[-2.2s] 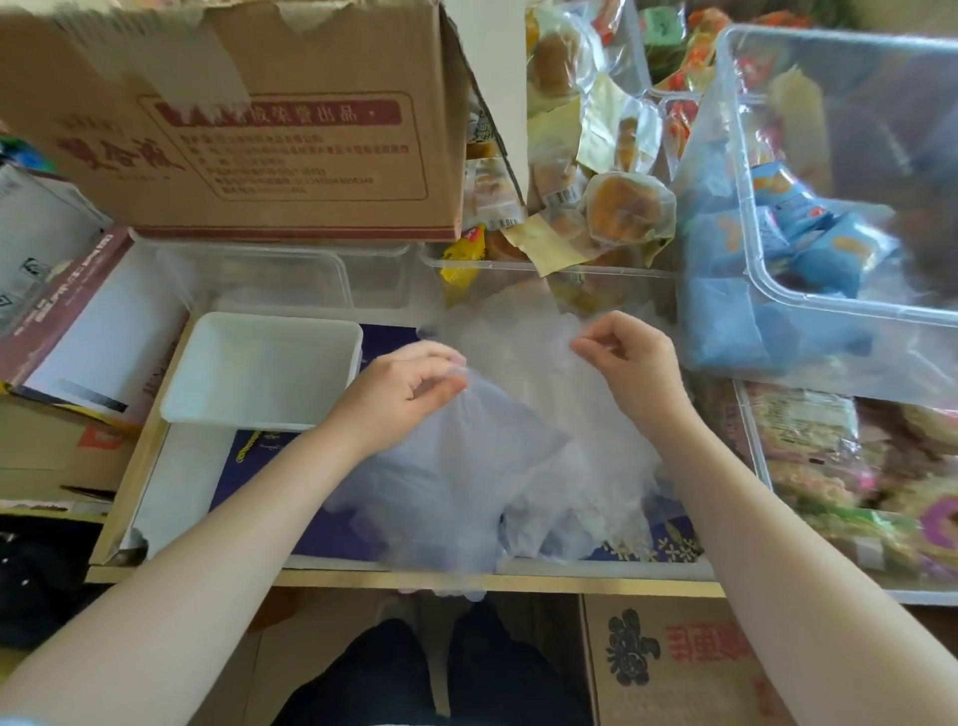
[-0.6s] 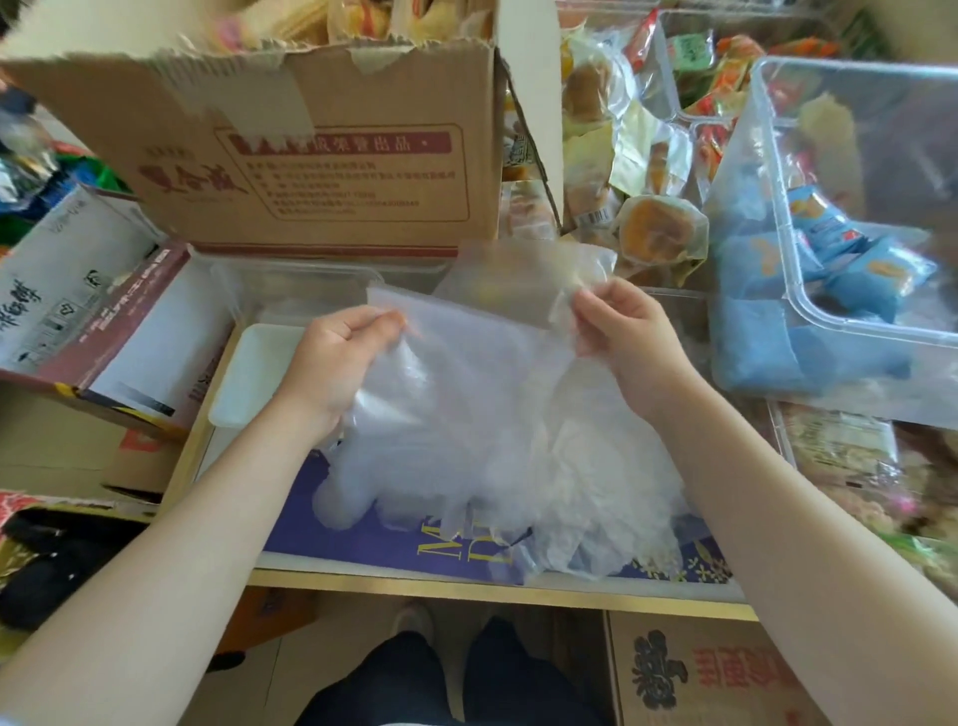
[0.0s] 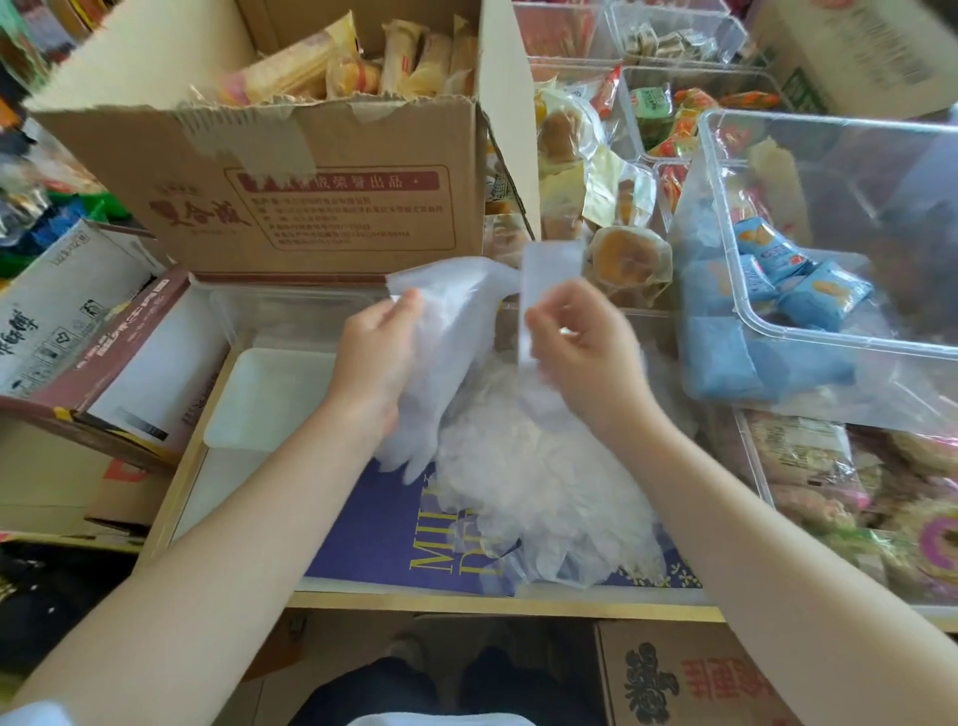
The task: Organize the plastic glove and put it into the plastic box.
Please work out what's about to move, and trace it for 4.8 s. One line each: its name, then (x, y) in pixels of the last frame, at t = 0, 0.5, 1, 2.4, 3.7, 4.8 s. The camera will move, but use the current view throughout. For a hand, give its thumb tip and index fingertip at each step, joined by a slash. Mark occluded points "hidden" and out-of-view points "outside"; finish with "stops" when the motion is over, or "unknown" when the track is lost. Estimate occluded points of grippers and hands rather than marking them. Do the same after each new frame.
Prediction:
stack of clear plastic gloves: (442, 352) (493, 385) (506, 396) (534, 375) (420, 391) (427, 418)
clear plastic glove: (549, 329) (530, 355) hidden hidden hidden hidden
clear plastic glove: hidden hidden hidden hidden (552, 355) (454, 416)
left hand: (415, 285)/(424, 314) (497, 318)/(495, 326) (452, 331)/(478, 333) (455, 417)/(462, 427) (399, 354)/(409, 371) (419, 385)/(431, 386)
right hand: (529, 311)/(539, 323) (513, 367)/(464, 333) (546, 337)/(565, 329) (576, 319)/(577, 342) (563, 339)/(571, 360) (479, 347)/(483, 365)

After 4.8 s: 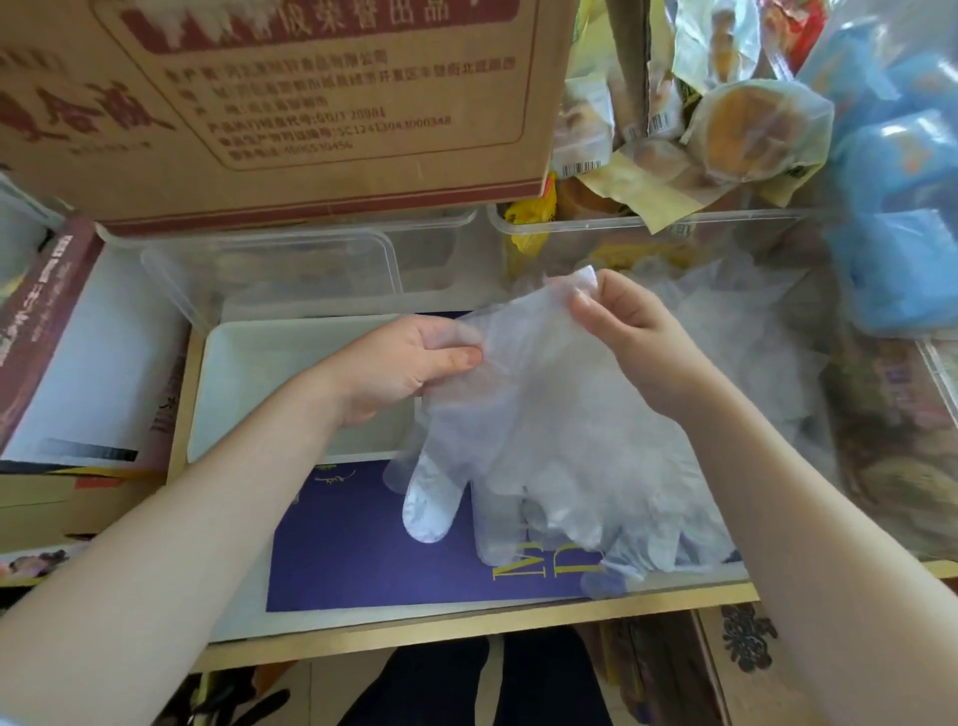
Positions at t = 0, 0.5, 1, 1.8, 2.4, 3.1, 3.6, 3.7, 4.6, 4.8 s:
stack of clear plastic gloves: (501, 404) (494, 385) (552, 418) (494, 491) (538, 507) (597, 490) (548, 477) (531, 468) (548, 428) (548, 421)
clear plastic glove: hidden hidden hidden hidden (644, 397) (651, 366) (644, 360) (669, 382) (589, 415) hidden
left hand: (481, 359)/(502, 360) (460, 311)/(481, 322) (481, 438)/(483, 415) (525, 368)/(514, 387) (584, 388)/(568, 406) (606, 385)/(620, 375) (540, 362)/(535, 373) (508, 352)/(511, 373) (558, 326)/(574, 314) (511, 304)/(520, 341)
right hand: (564, 296)/(565, 319) (535, 355)/(515, 339) (590, 370)/(581, 381) (637, 384)/(669, 357) (680, 401)/(680, 391) (710, 352)/(723, 342) (731, 288)/(730, 297) (759, 272)/(748, 286) (580, 340)/(602, 343) (583, 329)/(599, 330)

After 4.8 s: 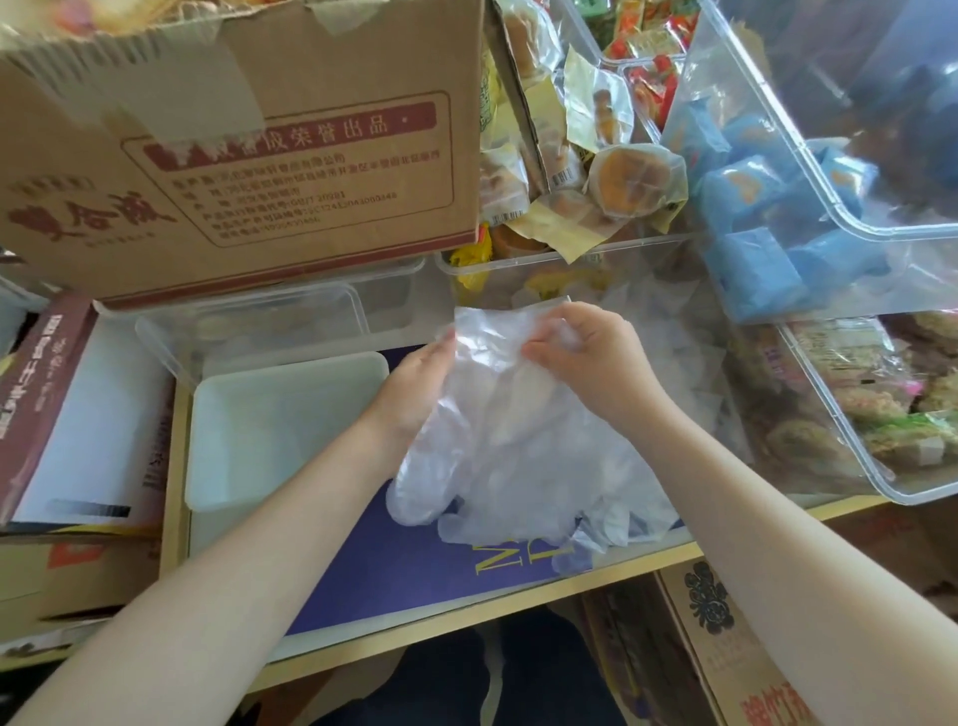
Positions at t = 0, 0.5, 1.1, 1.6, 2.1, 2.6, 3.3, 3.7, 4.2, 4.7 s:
stack of clear plastic gloves: (501, 419) (496, 407) (510, 411) (543, 404) (537, 400) (468, 455) (546, 482) (520, 489) (493, 464) (429, 447)
clear plastic glove: hidden hidden hidden hidden hidden hidden (577, 357) (552, 344) (503, 331) (564, 376)
left hand: (460, 329)/(469, 357) (452, 361)/(470, 358) (465, 359)/(490, 356) (480, 416)/(466, 419) (476, 341)/(487, 350) (438, 358)/(443, 369) (552, 399)/(551, 406) (518, 389)/(539, 383) (452, 361)/(489, 356) (382, 329)/(392, 360)
right hand: (520, 342)/(533, 342) (521, 426)/(522, 381) (558, 337)/(571, 310) (591, 352)/(575, 371) (568, 367)/(564, 365) (580, 387)/(594, 360) (574, 372)/(601, 379) (552, 378)/(572, 347) (553, 379)/(557, 369) (628, 345)/(620, 368)

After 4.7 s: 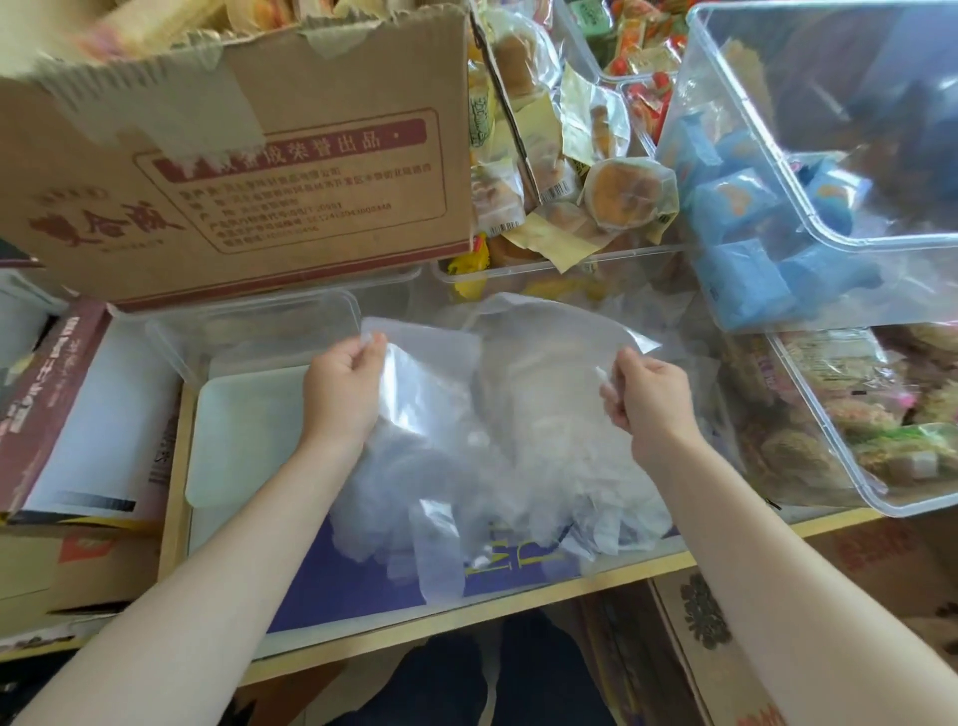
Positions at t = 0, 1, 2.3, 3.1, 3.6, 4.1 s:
stack of clear plastic gloves: (419, 449) (445, 389) (467, 432) (485, 434) (485, 408) (486, 392)
clear plastic glove: (554, 382) (495, 419) (542, 406) hidden hidden hidden
left hand: (377, 333)/(385, 363) (387, 328)/(415, 325) (431, 365)/(447, 362) (431, 333)/(469, 354) (457, 353)/(474, 347) (474, 332)/(485, 329)
right hand: (617, 353)/(608, 375) (496, 366)/(494, 419) (557, 357)/(570, 362) (508, 379)/(520, 380) (525, 378)/(524, 342) (551, 369)/(531, 365)

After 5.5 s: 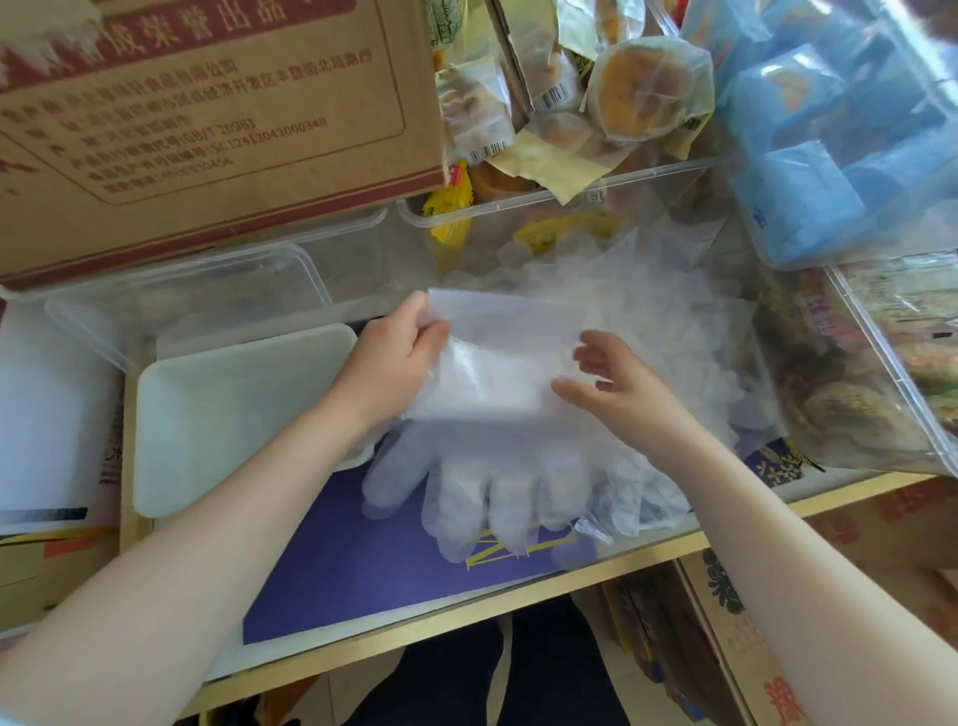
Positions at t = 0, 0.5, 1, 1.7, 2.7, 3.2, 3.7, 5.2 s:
stack of clear plastic gloves: (491, 412) (497, 403) (465, 416) (483, 462) (417, 349) (376, 323) (398, 364) (503, 361)
clear plastic glove: hidden hidden (590, 446) (595, 398) (610, 381) (605, 408) (572, 378) (527, 378)
left hand: (442, 318)/(426, 337) (453, 376)/(435, 391) (397, 312)/(385, 348) (468, 358)/(455, 371) (295, 245)/(304, 317) (321, 204)/(378, 250) (322, 249)/(376, 285) (453, 375)/(452, 339)
right hand: (550, 380)/(569, 335) (552, 342)/(537, 352) (548, 431)/(547, 426) (592, 301)/(602, 334) (606, 234)/(600, 298) (526, 240)/(527, 279) (594, 238)/(601, 297) (558, 219)/(548, 286)

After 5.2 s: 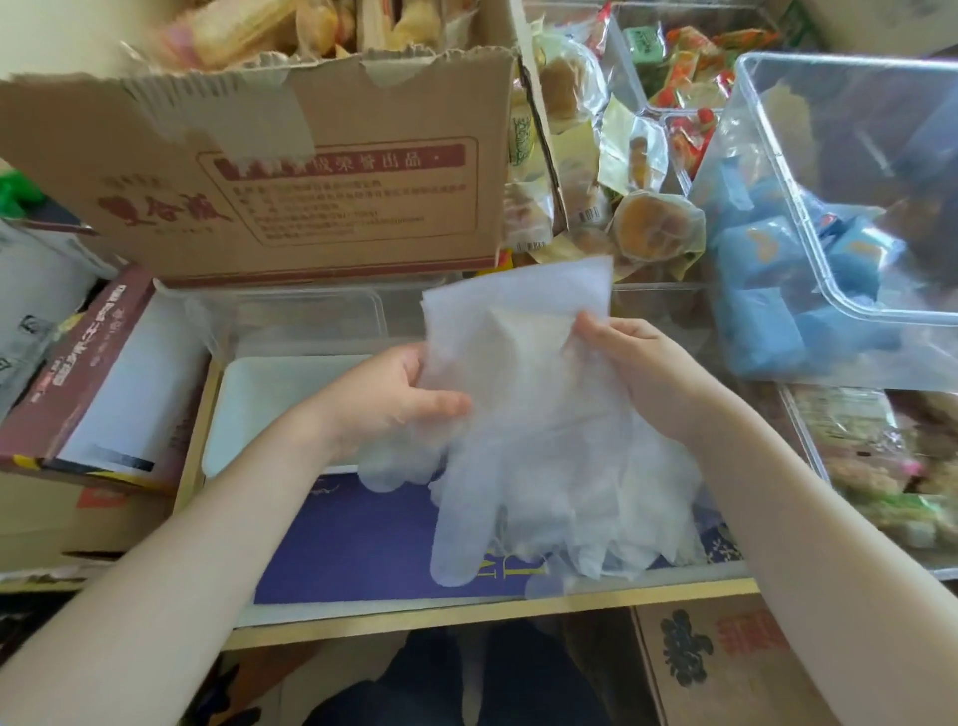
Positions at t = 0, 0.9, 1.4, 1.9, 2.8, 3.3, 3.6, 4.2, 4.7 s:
stack of clear plastic gloves: (516, 404) (499, 405) (481, 386) (444, 396) (402, 436) (385, 467) (317, 420) (318, 422) (319, 439)
white plastic box: (296, 413) (296, 413) (296, 413) (296, 413) (296, 413) (296, 413) (296, 413) (307, 419) (319, 425)
left hand: (480, 407)/(483, 382) (453, 385)/(459, 388) (422, 381)/(426, 396) (404, 351)/(397, 372) (391, 386)/(324, 323) (364, 408)/(352, 371) (252, 370)/(260, 386) (285, 416)/(253, 406) (284, 472)/(274, 407)
right hand: (572, 313)/(557, 358) (534, 398)/(537, 391) (514, 397)/(505, 385) (498, 404)/(472, 391) (420, 421)/(442, 432) (375, 421)/(402, 427) (355, 400)/(352, 394) (364, 387)/(376, 385) (337, 464)/(312, 403)

